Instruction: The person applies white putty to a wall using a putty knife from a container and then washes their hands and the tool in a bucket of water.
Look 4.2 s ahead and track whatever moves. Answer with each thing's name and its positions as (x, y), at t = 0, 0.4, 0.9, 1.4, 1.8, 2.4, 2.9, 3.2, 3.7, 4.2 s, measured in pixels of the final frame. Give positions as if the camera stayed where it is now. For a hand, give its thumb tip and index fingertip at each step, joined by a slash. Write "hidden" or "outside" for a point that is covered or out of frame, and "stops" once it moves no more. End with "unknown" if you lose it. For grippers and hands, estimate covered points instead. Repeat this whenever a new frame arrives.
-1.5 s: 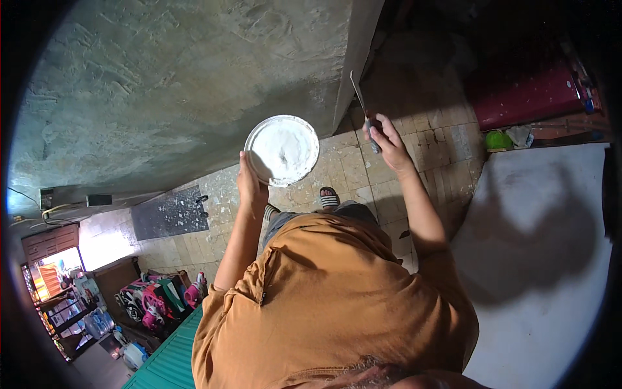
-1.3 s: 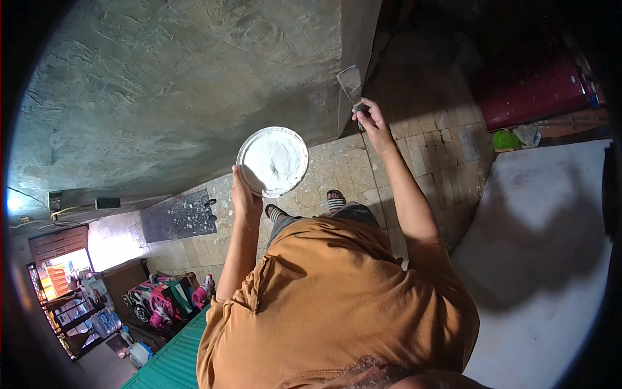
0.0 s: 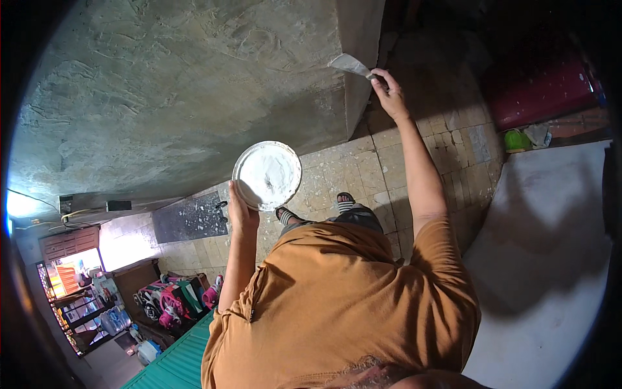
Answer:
round white lid with putty: (267, 176) (270, 175) (270, 175) (271, 170) (269, 172) (271, 168) (284, 165) (287, 168) (290, 169) (282, 178)
metal putty knife: (362, 71) (360, 73) (353, 82) (353, 87) (346, 85) (360, 104) (355, 140) (338, 168) (323, 179) (326, 189)
left hand: (230, 183)/(242, 177) (232, 181)/(245, 176) (231, 180)/(245, 175) (232, 176)/(246, 172) (230, 177)/(244, 172) (232, 174)/(245, 168) (249, 176)/(266, 167) (253, 180)/(268, 171) (252, 179)/(270, 170) (245, 186)/(265, 177)
right hand: (374, 80)/(373, 72) (370, 84)/(369, 76) (358, 94)/(360, 86) (356, 98)/(357, 92) (349, 99)/(352, 91) (364, 115)/(365, 106) (373, 155)/(372, 149) (356, 175)/(356, 179) (339, 187)/(341, 188) (339, 195)/(345, 196)

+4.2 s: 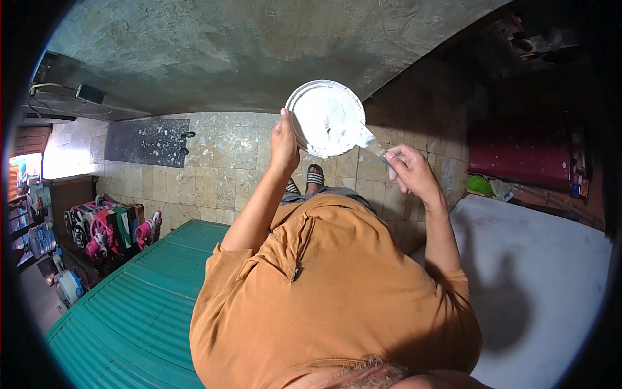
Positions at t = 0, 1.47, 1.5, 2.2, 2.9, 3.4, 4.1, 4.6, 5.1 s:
round white lid with putty: (325, 119) (344, 168) (344, 168) (341, 169) (334, 172) (332, 176) (331, 174) stops
metal putty knife: (372, 145) (417, 78) (416, 76) (415, 72) (398, 76) (391, 70) (382, 75) (386, 68) (387, 74)
left hand: (283, 110)/(302, 111) (316, 184)/(325, 175) (316, 184)/(325, 175) (313, 184)/(321, 174) (306, 186)/(314, 177) (305, 189)/(311, 180) (304, 186)/(311, 178) (303, 184)/(308, 177) (301, 180)/(310, 171)
right hand: (386, 155)/(385, 159) (431, 91)/(431, 83) (430, 88)/(430, 80) (428, 83)/(428, 76) (402, 86)/(404, 83) (394, 81)/(394, 79) (384, 87)/(383, 86) (388, 80)/(388, 80) (393, 84)/(394, 82)

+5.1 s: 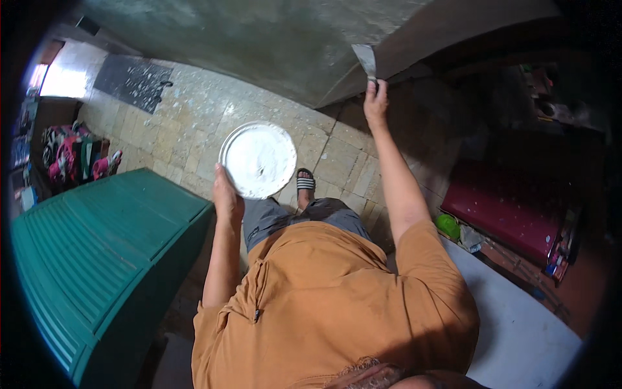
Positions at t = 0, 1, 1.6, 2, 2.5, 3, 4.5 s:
round white lid with putty: (258, 160) (267, 141) (275, 144) (276, 142) (272, 152) stops
metal putty knife: (370, 71) (306, 150) (317, 147) (322, 138) (397, 84) (399, 65) (408, 60)
left hand: (218, 163)/(236, 156) (225, 143)/(242, 137) (229, 140)/(250, 138) (231, 138)/(250, 137) (231, 150)/(249, 148) stops
right hand: (373, 84)/(377, 83) (328, 154)/(321, 145) (336, 150)/(338, 156) (341, 144)/(337, 146) (405, 100)/(406, 95) (411, 80)/(415, 74) (420, 75)/(424, 71)

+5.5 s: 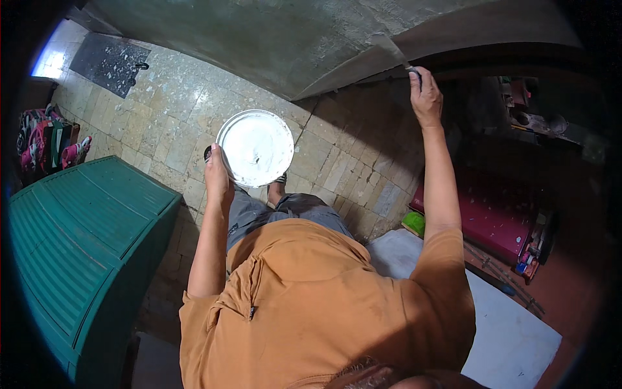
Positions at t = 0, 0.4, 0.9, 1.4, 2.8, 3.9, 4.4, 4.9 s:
metal putty knife: (400, 58) (389, 62) (392, 63) (433, 55) (408, 45) (369, 49) (373, 70) (375, 65)
right hand: (413, 75)/(416, 70) (403, 76)/(406, 71) (407, 77)/(411, 72) (436, 75)/(439, 70) (420, 62)/(425, 57) (374, 62)/(378, 64) (378, 83)/(382, 83) (379, 76)/(382, 76)

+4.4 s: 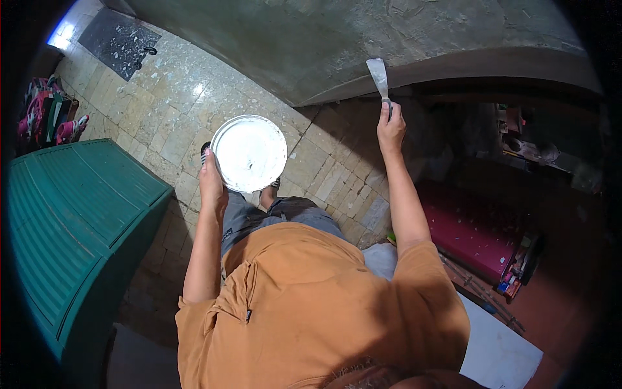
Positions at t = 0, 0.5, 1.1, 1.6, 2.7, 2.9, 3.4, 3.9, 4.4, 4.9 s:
round white lid with putty: (248, 154) (253, 154) (253, 147) (248, 154) (248, 122) (248, 100) (256, 120) (266, 135) (257, 138) (247, 131)
metal putty knife: (382, 88) (385, 84) (374, 95) (369, 84) (367, 122) (307, 117) (282, 135) (278, 165) (291, 169) (314, 148)
left hand: (208, 151)/(224, 149) (212, 148)/(229, 147) (209, 142)/(226, 138) (204, 152)/(222, 147) (198, 101)/(216, 100) (207, 92)/(225, 95) (217, 85)/(235, 96) (230, 102)/(248, 114) (223, 108)/(237, 119) (216, 113)/(227, 115)
right hand: (386, 102)/(389, 102) (387, 96)/(390, 95) (383, 113)/(390, 97) (378, 102)/(380, 94) (379, 132)/(378, 131) (332, 152)/(330, 132) (296, 149)/(294, 133) (292, 180)/(290, 164) (297, 180)/(292, 166) (326, 163)/(305, 158)

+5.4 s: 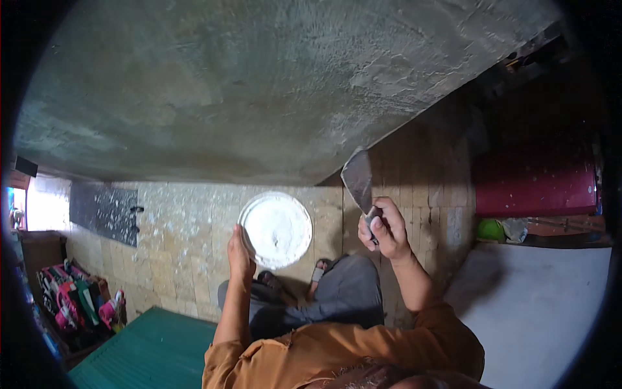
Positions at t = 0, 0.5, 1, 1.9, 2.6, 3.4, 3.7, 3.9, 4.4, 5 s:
round white lid with putty: (275, 230) (273, 218) (279, 224) (275, 226) (278, 223) (269, 214) (272, 214) (273, 216) (282, 223) (284, 225)
metal putty knife: (364, 199) (380, 143) (383, 101) (371, 90) (364, 115) (316, 225) (318, 234) (315, 237) (306, 232) (307, 230)
left hand: (234, 225)/(248, 221) (241, 216)/(255, 211) (248, 221)/(261, 217) (245, 220)/(258, 216) (247, 217)/(260, 212) (236, 213)/(251, 204) (237, 211)/(252, 203) (237, 213)/(253, 204) (245, 213)/(263, 209) (249, 214)/(266, 214)
right hand: (376, 220)/(366, 206) (370, 166)/(385, 151) (375, 127)/(389, 112) (364, 122)/(378, 108) (359, 138)/(367, 121) (329, 244)/(327, 230) (330, 246)/(327, 233) (328, 245)/(324, 235) (319, 238)/(318, 233) (320, 238)/(321, 235)

